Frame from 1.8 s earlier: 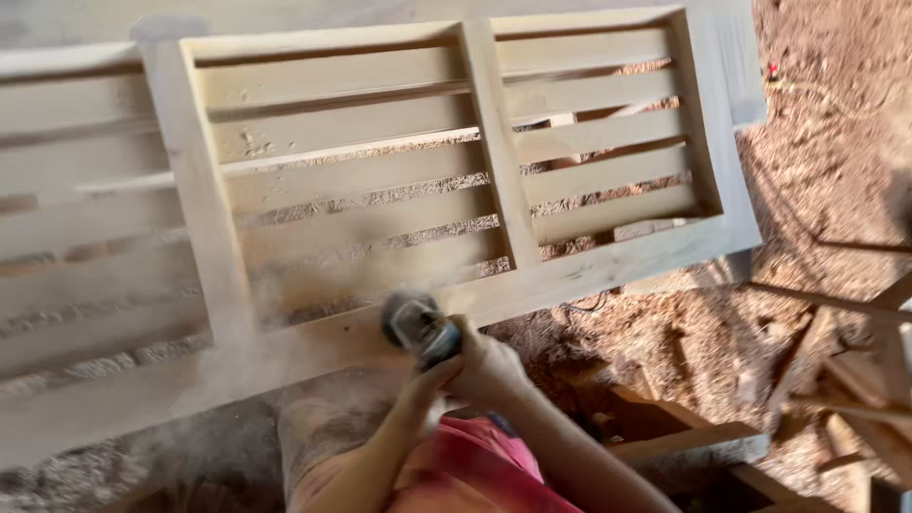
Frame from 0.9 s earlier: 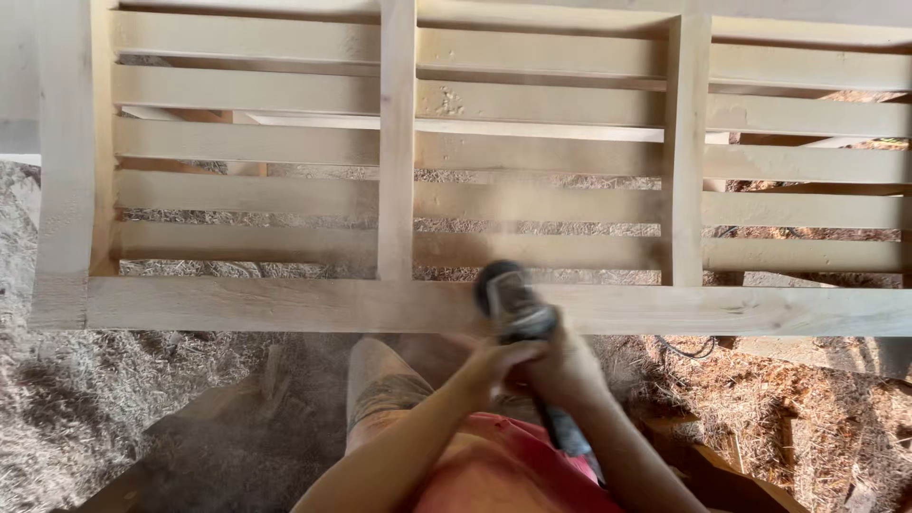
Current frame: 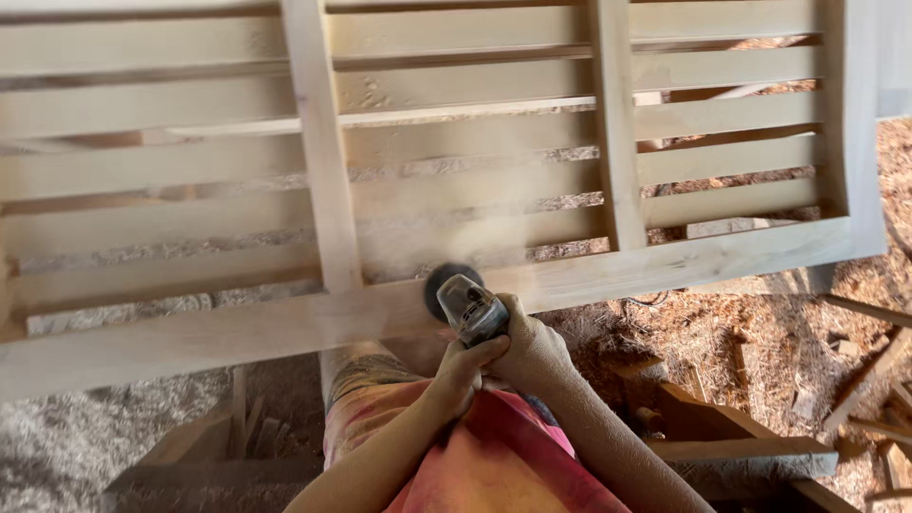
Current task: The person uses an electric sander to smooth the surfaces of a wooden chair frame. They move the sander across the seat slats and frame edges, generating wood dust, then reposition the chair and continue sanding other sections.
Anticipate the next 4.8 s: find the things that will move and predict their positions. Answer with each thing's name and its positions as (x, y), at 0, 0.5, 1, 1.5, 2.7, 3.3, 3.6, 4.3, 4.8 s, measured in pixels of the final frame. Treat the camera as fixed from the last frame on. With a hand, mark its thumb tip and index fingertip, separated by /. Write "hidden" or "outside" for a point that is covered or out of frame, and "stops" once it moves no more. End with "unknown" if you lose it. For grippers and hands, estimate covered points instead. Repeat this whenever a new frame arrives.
handheld electric disc sander: (472, 309) (571, 293) (679, 281) (702, 288) (461, 332) (614, 312) (685, 300) (842, 269) (674, 281)
left hand: (501, 338)/(508, 327) (599, 324)/(597, 317) (711, 315)/(698, 313) (729, 297)/(709, 289) (486, 365)/(487, 339) (636, 345)/(627, 324) (714, 335)/(705, 322) (851, 304)/(824, 304) (683, 316)/(668, 304)
right hand: (475, 354)/(494, 302) (575, 333)/(598, 285) (673, 322)/(697, 285) (678, 323)/(699, 299) (486, 380)/(498, 329) (633, 354)/(646, 306) (698, 345)/(713, 297) (829, 296)/(841, 274) (696, 315)/(708, 276)

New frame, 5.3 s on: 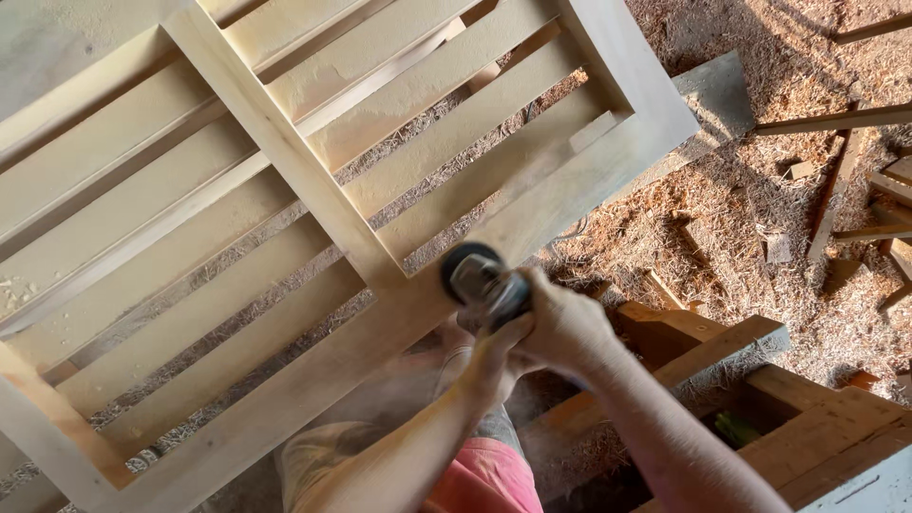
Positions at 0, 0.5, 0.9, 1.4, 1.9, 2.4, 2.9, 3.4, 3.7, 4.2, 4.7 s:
handheld electric disc sander: (492, 291) (533, 270) (294, 424) outside outside outside outside outside outside outside outside
left hand: (523, 325)/(529, 303) (555, 314)/(552, 300) (317, 467)/(333, 428) outside outside outside outside outside outside outside outside
right hand: (515, 342)/(523, 276) (532, 319)/(547, 274) (314, 484)/(330, 406) outside outside outside outside outside outside outside outside

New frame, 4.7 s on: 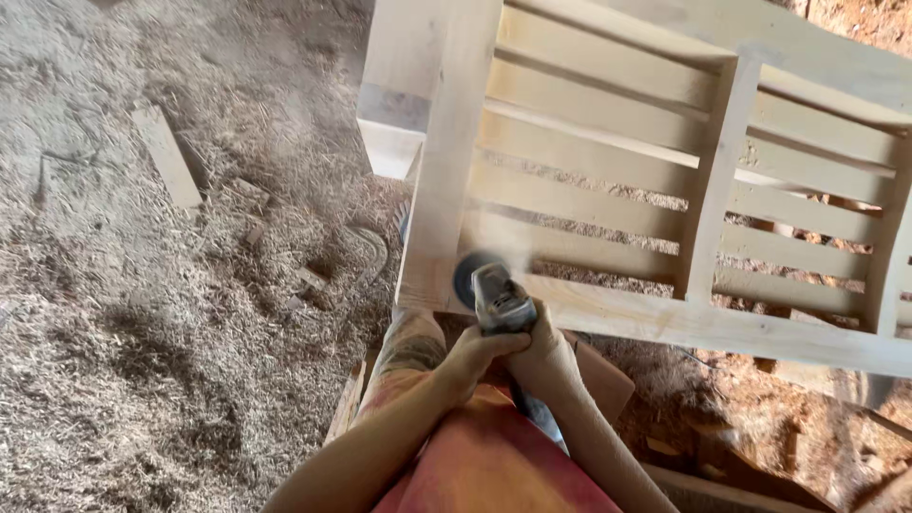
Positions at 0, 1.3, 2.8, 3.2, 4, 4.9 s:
handheld electric disc sander: (500, 301) (645, 330) (559, 319) (460, 306) (449, 316) (519, 325)
left hand: (520, 340)/(525, 337) (664, 368)/(654, 369) (581, 362)/(576, 347) (483, 339)/(485, 326) (480, 344)/(481, 328) (551, 364)/(548, 357)
right hand: (494, 340)/(519, 305) (635, 366)/(666, 335) (555, 358)/(579, 333) (454, 353)/(483, 307) (453, 350)/(470, 311) (518, 368)/(540, 331)

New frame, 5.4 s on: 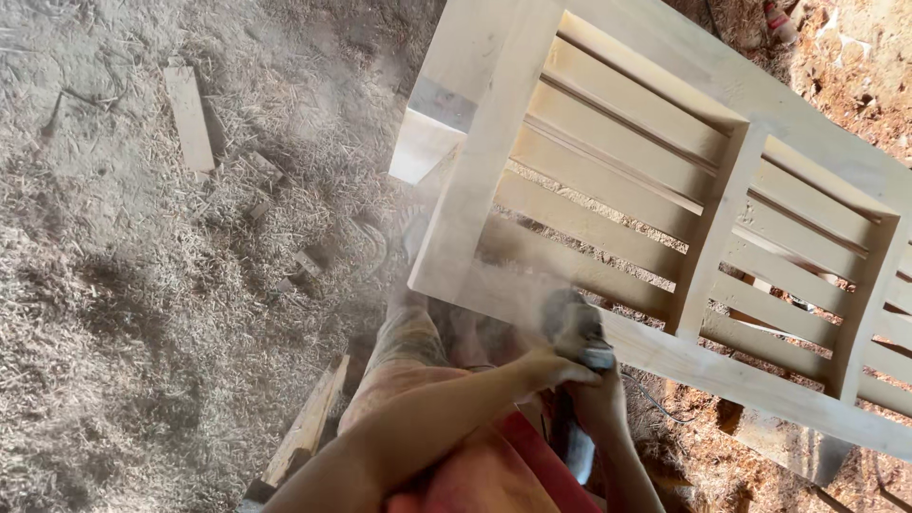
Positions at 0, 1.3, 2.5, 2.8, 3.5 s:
handheld electric disc sander: (581, 336) (500, 311) (508, 305) (473, 296) (633, 366)
left hand: (599, 378)/(585, 368) (522, 351)/(522, 346) (525, 345)/(527, 338) (495, 339)/(494, 315) (653, 404)/(635, 385)
right hand: (562, 369)/(584, 353) (497, 349)/(522, 315) (500, 345)/(528, 319) (479, 336)/(502, 305) (628, 409)/(658, 378)

